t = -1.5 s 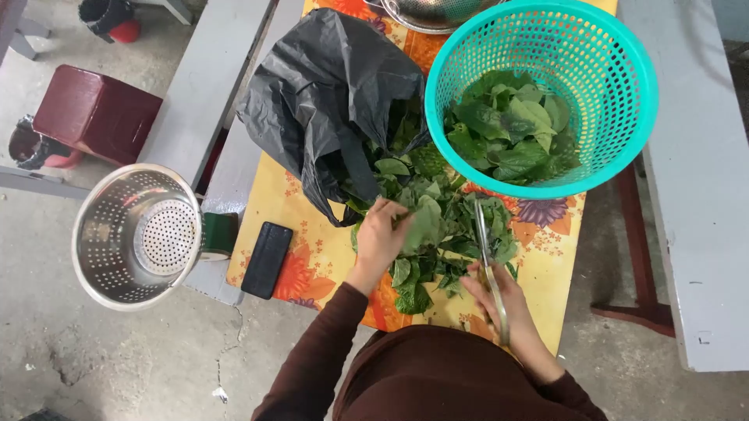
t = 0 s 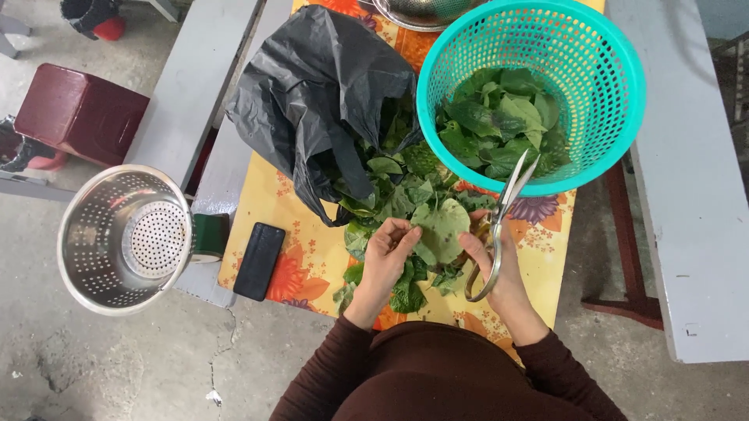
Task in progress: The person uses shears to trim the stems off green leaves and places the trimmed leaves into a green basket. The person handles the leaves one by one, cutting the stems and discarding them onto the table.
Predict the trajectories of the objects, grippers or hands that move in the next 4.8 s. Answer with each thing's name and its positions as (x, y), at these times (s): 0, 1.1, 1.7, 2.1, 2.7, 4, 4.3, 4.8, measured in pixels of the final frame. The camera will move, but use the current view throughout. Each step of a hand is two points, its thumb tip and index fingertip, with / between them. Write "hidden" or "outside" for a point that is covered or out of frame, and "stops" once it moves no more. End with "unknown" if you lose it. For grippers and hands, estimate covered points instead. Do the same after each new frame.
metal shears: (496, 222) (471, 241) (486, 230) (484, 229) (475, 263) (479, 262) (483, 267) (484, 273)
pale spotted green leaf: (441, 229) (437, 228) (451, 228) (440, 227) (424, 199) (450, 222) (449, 228) hidden
left hand: (415, 229)/(414, 235) (419, 213)/(418, 206) (434, 228)/(418, 213) (432, 223)/(419, 221) (423, 218)/(418, 188) (431, 244)/(447, 223) (416, 243)/(444, 223) (421, 225)/(430, 225)
right hand: (462, 230)/(474, 213) (441, 252)/(461, 232) (443, 242)/(466, 225) (443, 244)/(472, 225) (452, 262)/(451, 243) (456, 274)/(479, 261) (463, 278)/(474, 275) (466, 276)/(467, 278)

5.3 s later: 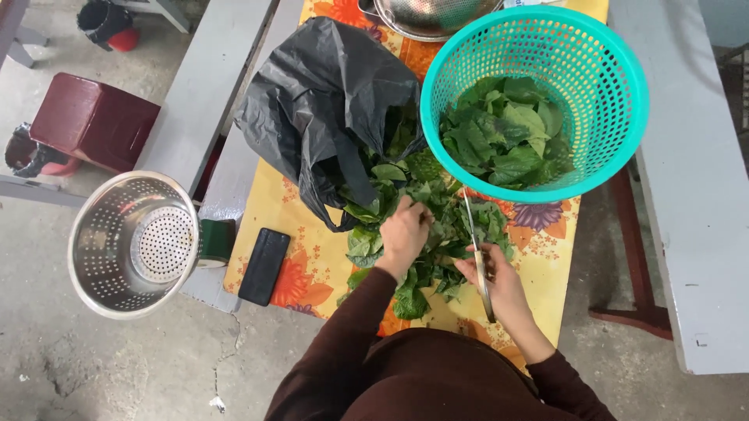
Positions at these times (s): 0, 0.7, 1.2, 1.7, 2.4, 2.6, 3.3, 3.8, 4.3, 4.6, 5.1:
metal shears: (477, 251) (499, 224) (505, 227) (513, 248) (483, 292) (477, 290) (498, 279) (486, 282) (480, 283) (488, 252) (501, 241)
rounded green leaf: (431, 219) (441, 237) (449, 236) (452, 234) (424, 252) (427, 255) (473, 174) (525, 163) stops
green leaf with small holes: hidden hidden hidden hidden hidden hidden hidden hidden hidden (444, 239) (458, 261)
left hand: (429, 220)/(424, 219) (399, 225)/(398, 211) (414, 239)/(406, 231) (446, 240)/(443, 231) (417, 257)/(423, 208) (420, 259)/(429, 209) (468, 185)/(454, 127) (581, 354)/(623, 308) (385, 224)/(391, 220) (421, 257)/(428, 255) (437, 256)/(439, 242)
right hand: (456, 263)/(470, 251) (449, 236)/(473, 220) (456, 236)/(478, 220) (463, 242)/(486, 237) (463, 310)/(465, 279) (459, 310)/(467, 294) (482, 284)/(480, 284) (472, 291)/(466, 291) (466, 290)/(460, 290) (443, 245)/(473, 234) (454, 258)/(473, 236)

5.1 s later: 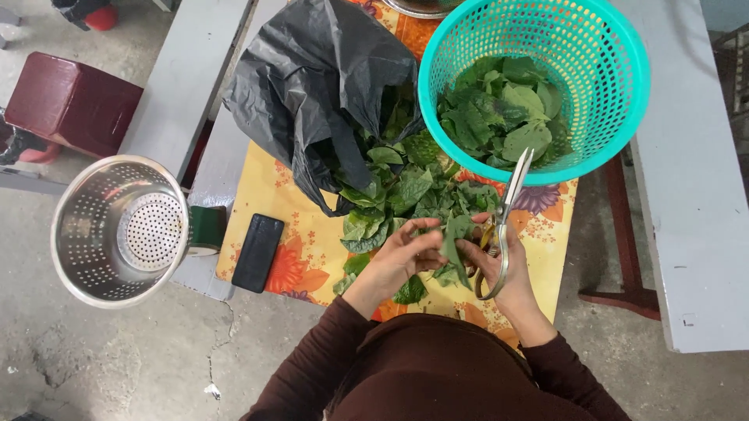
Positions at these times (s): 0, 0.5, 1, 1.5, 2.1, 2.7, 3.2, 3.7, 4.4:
metal shears: (501, 222) (505, 228) (495, 248) (500, 231) (492, 228) (465, 258) (452, 251) (461, 248) (478, 263)
green leaf with small holes: (456, 243) (459, 239) (452, 241) (458, 245) (453, 233) (427, 198) (423, 198) (438, 214) (504, 143)
left hand: (436, 238)/(437, 225) (438, 236)/(446, 230) (451, 236)/(440, 209) (445, 236)/(449, 231) (440, 234)/(446, 227) (419, 220)/(410, 181) (424, 219)/(414, 182) (440, 236)/(435, 198) (416, 196)/(418, 175)
right hand: (453, 240)/(472, 218) (461, 240)/(483, 207) (473, 250)/(489, 226) (472, 243)/(484, 222) (463, 241)/(488, 222) (443, 267)/(444, 244) (433, 259)/(433, 253) (441, 252)/(441, 253) (463, 262)/(455, 268)

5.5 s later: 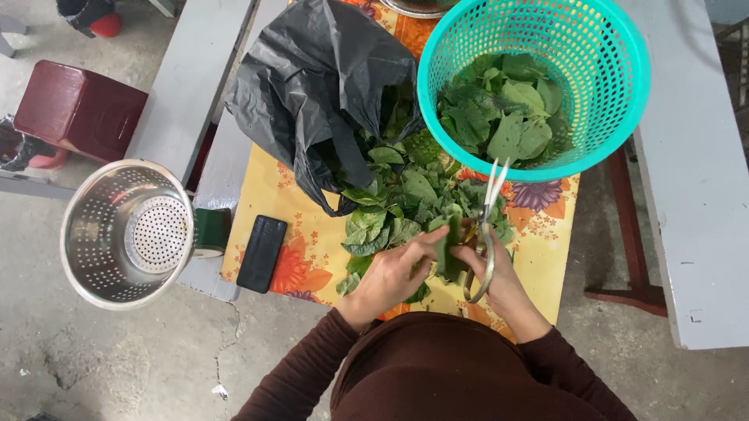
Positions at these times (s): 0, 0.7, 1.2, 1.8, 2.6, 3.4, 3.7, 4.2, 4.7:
metal shears: (485, 227) (491, 227) (498, 225) (476, 257) (450, 258) (459, 246) (465, 243) (539, 165) (470, 239)
heart-shaped green leaf: (449, 243) (437, 236) (439, 238) (409, 189) (403, 179) (435, 195) (444, 195) (506, 121) (488, 120)
left hand: (430, 255)/(428, 260) (421, 246)/(408, 238) (412, 235)/(395, 226) (408, 216)/(404, 186) (412, 211)/(399, 177) (441, 225)/(427, 190) (450, 225)/(439, 190) (405, 188)/(408, 161) (411, 184)/(420, 184)
right hand: (444, 238)/(462, 222) (450, 237)/(477, 217) (451, 241)/(455, 220) (460, 268)/(452, 252) (432, 271)/(438, 271) (439, 252)/(446, 245) (444, 252)/(453, 254) (537, 157)/(507, 175) (451, 253)/(455, 243)

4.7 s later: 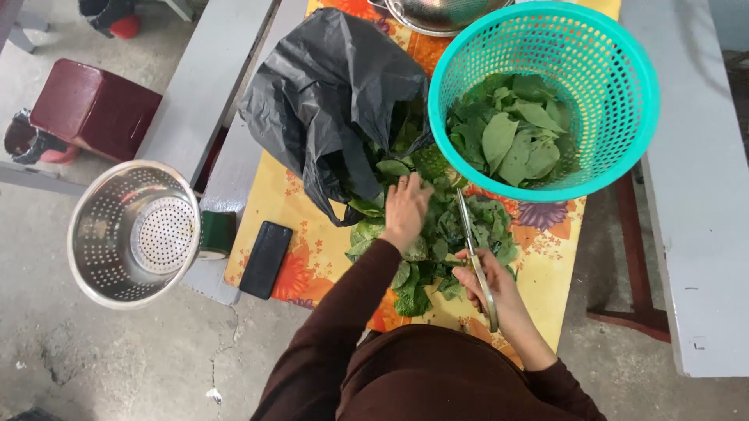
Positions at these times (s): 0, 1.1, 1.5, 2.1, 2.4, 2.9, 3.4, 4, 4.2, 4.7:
metal shears: (475, 257) (504, 242) (466, 283) (463, 280) (463, 273) (465, 271) (468, 268) (472, 268) (490, 236) (519, 249)
broad heart-shaped green leaf: hidden (437, 220) (419, 193) (422, 198) (431, 207) (437, 216) (446, 229) (451, 230) (472, 202) (506, 142)
left hand: (417, 198)/(426, 199) (430, 229)/(424, 212) (408, 199)/(405, 180) (414, 204)/(412, 184) (423, 210)/(421, 192) (431, 220)/(431, 206) (438, 229)/(437, 209) (432, 208)/(436, 200) (462, 184)/(458, 167) (388, 204)/(395, 195)
right hand: (455, 270)/(460, 260) (474, 246)/(479, 237) (453, 297)/(448, 282) (448, 294)/(452, 288) (447, 288)/(452, 281) (448, 283)/(454, 280) (449, 281)/(458, 265) (452, 281)/(457, 280) (484, 224)/(477, 231) (503, 241)/(487, 250)

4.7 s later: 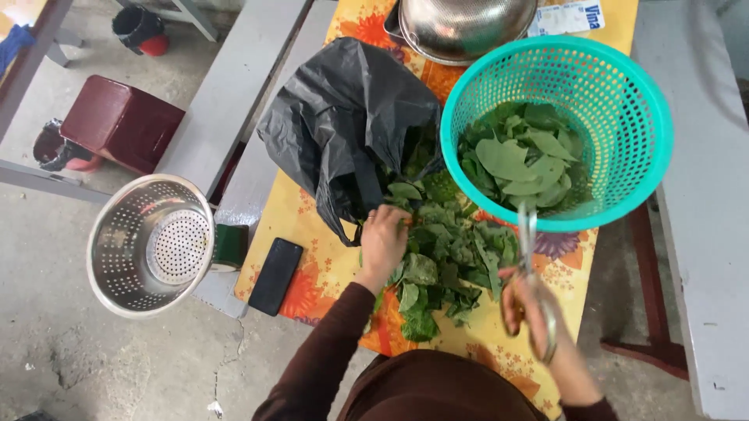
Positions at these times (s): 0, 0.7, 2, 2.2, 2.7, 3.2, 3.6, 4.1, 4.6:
metal shears: (530, 278) (508, 281) (518, 281) (518, 280) (501, 309) (481, 314) (477, 309) (480, 300) (493, 283)
large blemished light green leaf: hidden (452, 229) (454, 258) (451, 258) (431, 227) (434, 225) (435, 224) (450, 235) (482, 238)
left hand: (399, 226)/(407, 218) (426, 238)/(438, 220) (426, 251)/(418, 238) (422, 247)/(410, 252) (434, 259)/(405, 210) (436, 258)/(415, 201) (437, 258)/(415, 200) (450, 270)/(432, 210) (471, 278)/(459, 217)
right hand: (514, 269)/(497, 277) (479, 307)/(514, 270) (466, 299)/(488, 280) (467, 297)/(490, 278) (481, 314)/(474, 303) (465, 324)/(457, 309) (460, 319)/(461, 317) (460, 308)/(458, 303) (475, 295)/(476, 280)

